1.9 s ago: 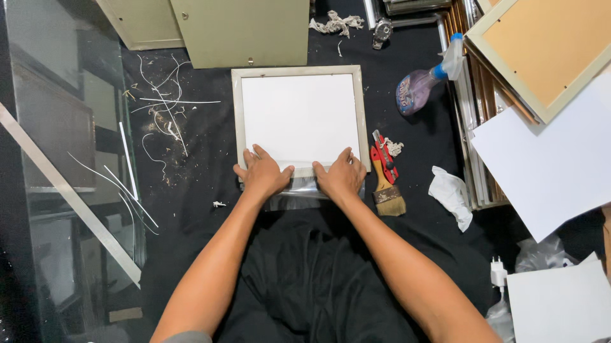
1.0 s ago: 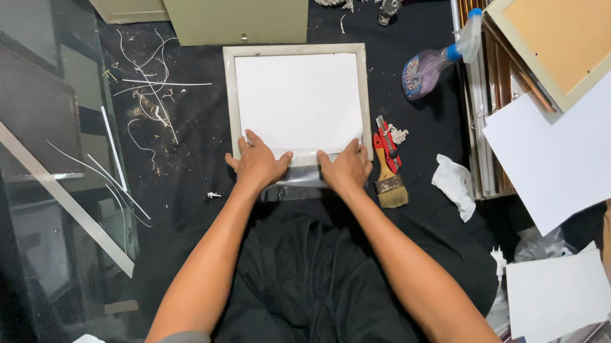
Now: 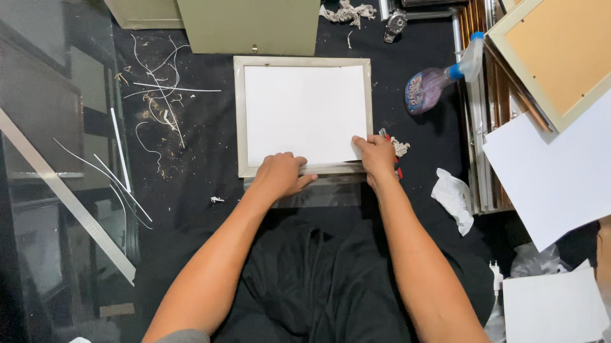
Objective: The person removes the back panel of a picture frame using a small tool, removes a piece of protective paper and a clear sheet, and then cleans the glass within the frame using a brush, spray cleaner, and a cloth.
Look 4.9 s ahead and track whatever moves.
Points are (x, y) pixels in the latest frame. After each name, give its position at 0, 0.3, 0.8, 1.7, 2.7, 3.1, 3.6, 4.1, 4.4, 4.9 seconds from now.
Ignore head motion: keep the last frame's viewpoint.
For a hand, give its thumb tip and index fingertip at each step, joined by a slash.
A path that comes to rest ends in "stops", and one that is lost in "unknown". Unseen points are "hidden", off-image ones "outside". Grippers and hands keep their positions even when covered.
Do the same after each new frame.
white paper sheet: (305, 114) (306, 114) (336, 107) outside (566, 195) stops
clear plastic sheet: (320, 191) (320, 191) (320, 191) (320, 191) (321, 194) (304, 175) (306, 190) (303, 194) (300, 201) (299, 210)
left hand: (313, 177)/(303, 165) (315, 182)/(307, 172) (258, 118)/(240, 119) (292, 171)/(284, 167) (301, 191)/(297, 171) (310, 208)/(312, 195) (307, 228)/(310, 216) (307, 227)/(312, 213) (308, 229)/(310, 223) (316, 256)/(307, 231)
right hand: (354, 137)/(361, 138) (359, 135)/(358, 133) (391, 131)/(391, 127) (562, 274)/(570, 276) (424, 164)/(423, 166) (387, 172)/(397, 168) (380, 180)/(391, 174) (364, 180)/(373, 169) (348, 198)/(352, 188) (326, 244)/(323, 230)

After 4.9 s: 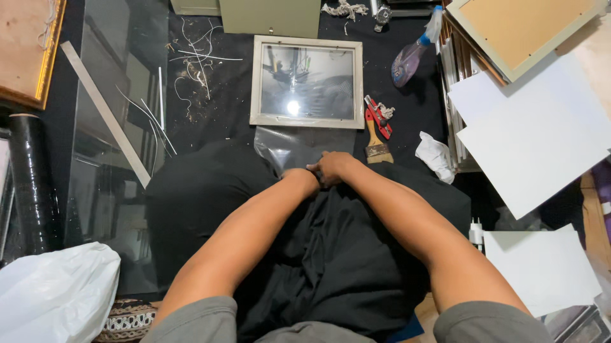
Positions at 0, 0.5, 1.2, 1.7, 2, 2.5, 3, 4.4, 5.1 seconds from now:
clear plastic sheet: (298, 151) (295, 150) (303, 152) (309, 160) stops
paintbrush with red-tipped handle: (375, 143) (375, 143) (375, 142) (388, 120) (354, 82) (304, 70) (342, 70) (316, 44) (268, 41)
left hand: (309, 185)/(304, 169) (312, 179)/(312, 175) (312, 169)/(309, 174) (270, 80)/(259, 74) (254, 77)/(244, 77) (247, 73)/(243, 75) (251, 73)/(247, 72) (258, 96)/(255, 85) (266, 102)/(257, 89)
right hand: (319, 181)/(318, 173) (318, 180)/(317, 172) (373, 136)/(379, 136) (385, 114)/(393, 114) (354, 84)/(358, 89) (307, 73)/(307, 73) (342, 75)/(347, 79) (317, 39)/(321, 53) (274, 38)/(280, 51)

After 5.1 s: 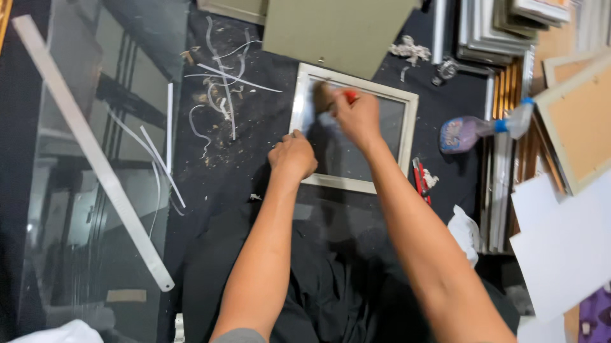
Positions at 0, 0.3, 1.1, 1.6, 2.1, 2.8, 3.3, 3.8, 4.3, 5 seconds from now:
paintbrush with red-tipped handle: (333, 97) (392, 153) (390, 170) (319, 130) (343, 160) (337, 128) (355, 120) (381, 114) (392, 101) (405, 186)
left hand: (306, 157)/(293, 133) (348, 168)/(341, 133) (401, 176)/(397, 160) (321, 143)/(319, 132) (349, 162)/(339, 161) (336, 128)/(328, 132) (353, 123)/(347, 125) (383, 115)/(379, 111) (396, 103)/(394, 93) (385, 202)/(372, 161)
right hand: (340, 92)/(341, 107) (393, 160)/(391, 150) (350, 247)/(353, 247) (440, 217)/(433, 218) (483, 192)/(473, 186) (499, 183)/(487, 178) (499, 180)/(488, 177) (503, 180)/(489, 179) (502, 177)/(489, 178) (417, 186)/(407, 178)

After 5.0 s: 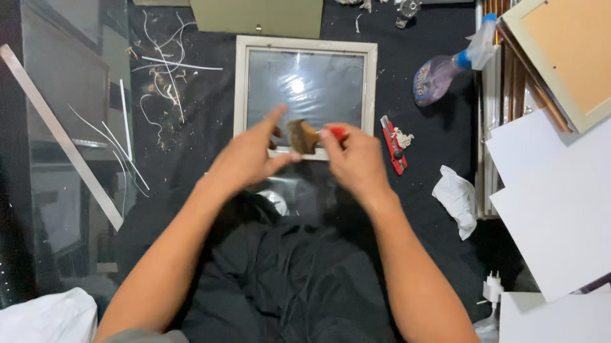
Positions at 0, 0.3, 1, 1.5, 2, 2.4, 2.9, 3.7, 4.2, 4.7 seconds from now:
paintbrush with red-tipped handle: (316, 135) (225, 107) (45, 45) (88, 61) outside outside outside (275, 147) (305, 137) (305, 137)
spray bottle of purple cleaner: (443, 73) (443, 73) (443, 73) (443, 73) (443, 73) (443, 73) (443, 73) (443, 73) (443, 73) (429, 83)
left hand: (295, 155)/(282, 114) (237, 118)/(217, 111) (236, 124)/(222, 108) (227, 164)/(195, 97) (232, 155)/(197, 97) (211, 162)/(194, 94) (224, 157)/(198, 95) (232, 156)/(199, 96) (239, 172)/(217, 100) (242, 170)/(218, 102)
right hand: (325, 132)/(321, 127) (331, 121)/(334, 126) (329, 109)/(330, 102) (365, 101)/(363, 100) (264, 112)/(265, 111) (257, 97)/(261, 98) (273, 74)/(276, 76) (394, 126)/(396, 130) (416, 91)/(451, 89) (434, 48)/(452, 39)

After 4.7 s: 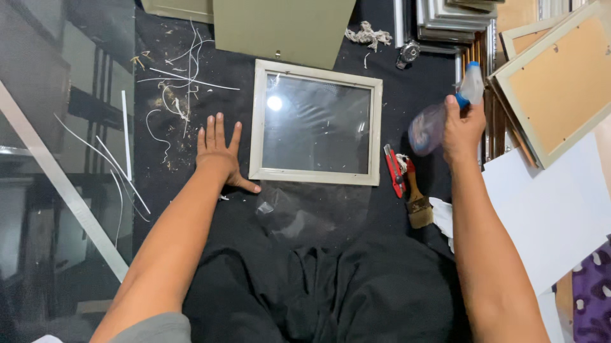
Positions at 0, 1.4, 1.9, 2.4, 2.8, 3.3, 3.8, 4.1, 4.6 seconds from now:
spray bottle of purple cleaner: (437, 122) (384, 187) (382, 187) (378, 187) (377, 189) (387, 188) (386, 185) (359, 167) (386, 157)
right hand: (449, 96)/(463, 90) (365, 153)/(374, 156) (363, 153)/(375, 159) (360, 151)/(372, 163) (351, 154)/(367, 165) (363, 155)/(378, 164) (363, 150)/(375, 152) (331, 149)/(339, 140) (364, 127)/(373, 116)

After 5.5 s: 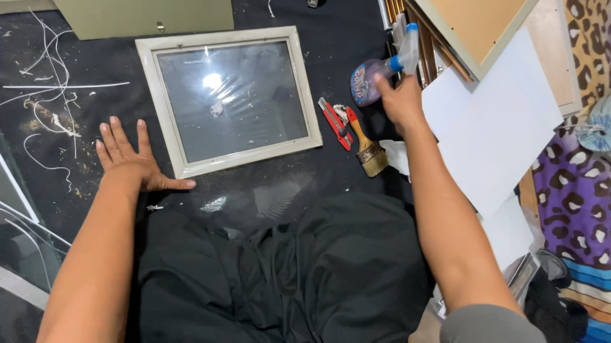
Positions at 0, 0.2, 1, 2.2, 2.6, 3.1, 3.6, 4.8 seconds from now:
clear plastic sheet: (263, 200) (263, 200) (263, 200) (254, 189) (256, 196) stops
crumpled white cloth: (396, 156) (396, 156) (398, 188) (343, 173) (286, 187) (40, 99) (40, 94) (287, 124)
left hand: (195, 191)/(138, 121) (194, 191)/(135, 121) (233, 195)/(229, 182) (293, 224)/(278, 196) (296, 206)/(284, 157) (9, 91)/(22, 85) (3, 86)/(20, 78) (170, 126)/(157, 105)
right hand: (377, 77)/(392, 66) (371, 135)/(377, 112) (391, 180)/(399, 176) (369, 159)/(359, 155) (296, 154)/(300, 141) (197, 141)/(208, 113) (191, 102)/(202, 78) (291, 110)/(293, 105)

